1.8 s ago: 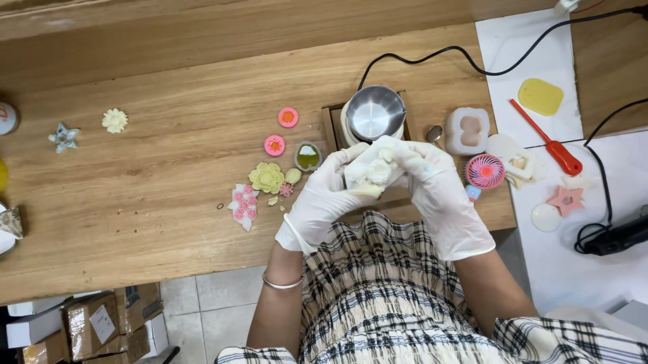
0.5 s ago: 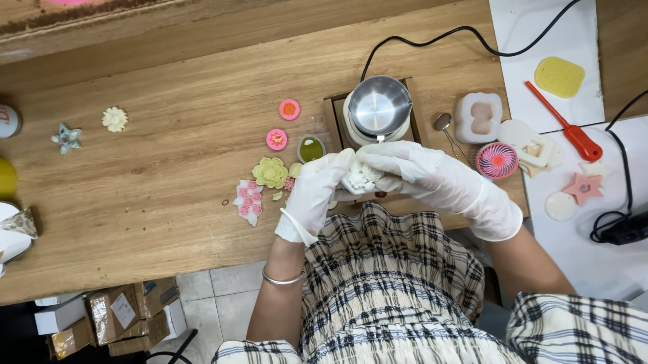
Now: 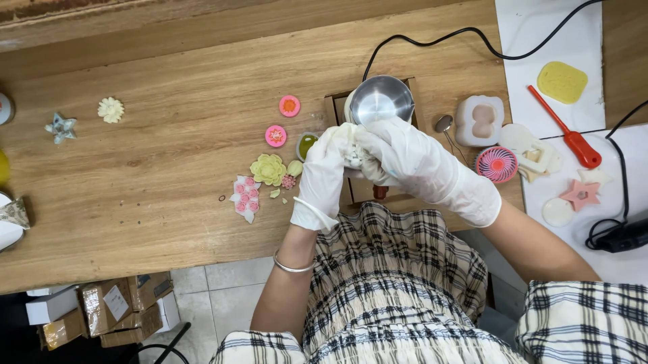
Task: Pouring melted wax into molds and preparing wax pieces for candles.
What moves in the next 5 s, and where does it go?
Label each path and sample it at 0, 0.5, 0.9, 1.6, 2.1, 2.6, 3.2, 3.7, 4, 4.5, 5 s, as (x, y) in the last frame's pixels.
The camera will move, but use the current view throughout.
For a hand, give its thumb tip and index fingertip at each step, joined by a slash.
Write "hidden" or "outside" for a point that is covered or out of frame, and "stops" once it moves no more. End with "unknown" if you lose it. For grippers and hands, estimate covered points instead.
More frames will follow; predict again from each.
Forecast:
white wax slab: (355, 155) (361, 125) (369, 113) (366, 128) (357, 128) (356, 105) (360, 109) (366, 105) (390, 100) (404, 100) (401, 102)
left hand: (340, 134)/(357, 132) (350, 111)/(356, 106) (359, 91)/(364, 99) (341, 101)/(357, 115) (333, 119)/(342, 116) (360, 101)/(354, 95) (357, 93)/(352, 91) (341, 83)/(353, 88) (378, 93)/(373, 73) (391, 97)/(390, 73) (390, 102)/(382, 83)
right hand: (369, 156)/(356, 134) (366, 137)/(363, 113) (370, 126)/(365, 91) (390, 94)/(382, 83) (363, 140)/(376, 92) (367, 108)/(373, 91) (377, 91)/(373, 86) (401, 85)/(389, 83) (407, 92)/(401, 95) (413, 89)/(409, 88) (403, 101)/(407, 90)

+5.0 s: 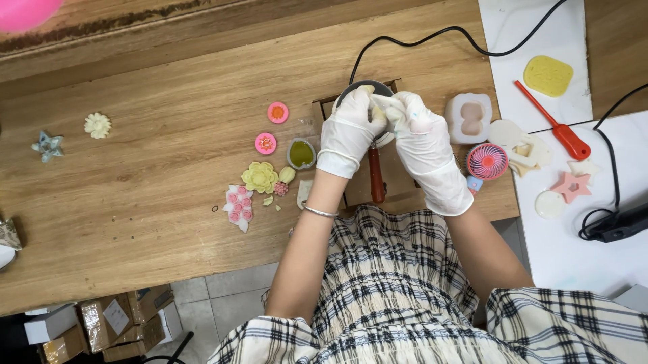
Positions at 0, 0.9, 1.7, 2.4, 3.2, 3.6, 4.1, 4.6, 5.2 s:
white wax slab: (389, 109) (395, 110) (406, 114) (413, 115) (419, 105) (399, 103) (389, 82) (418, 83) (399, 97)
white wax fragment: hidden hidden hidden hidden hidden hidden hidden (374, 94) (382, 124)
left hand: (379, 109)/(370, 91) (297, 124)/(299, 115) (311, 200)/(298, 187) (302, 186)/(298, 185) (316, 154)/(310, 148) (374, 109)/(365, 89) (383, 97)/(377, 83) (374, 93)/(369, 81) (383, 127)/(378, 114)
right hand: (391, 108)/(394, 97) (405, 108)/(405, 97) (417, 110)/(420, 100) (428, 115)/(434, 104) (437, 104)/(440, 96) (415, 97)/(416, 86) (385, 87)/(396, 76) (414, 81)/(414, 70) (384, 101)/(381, 90)

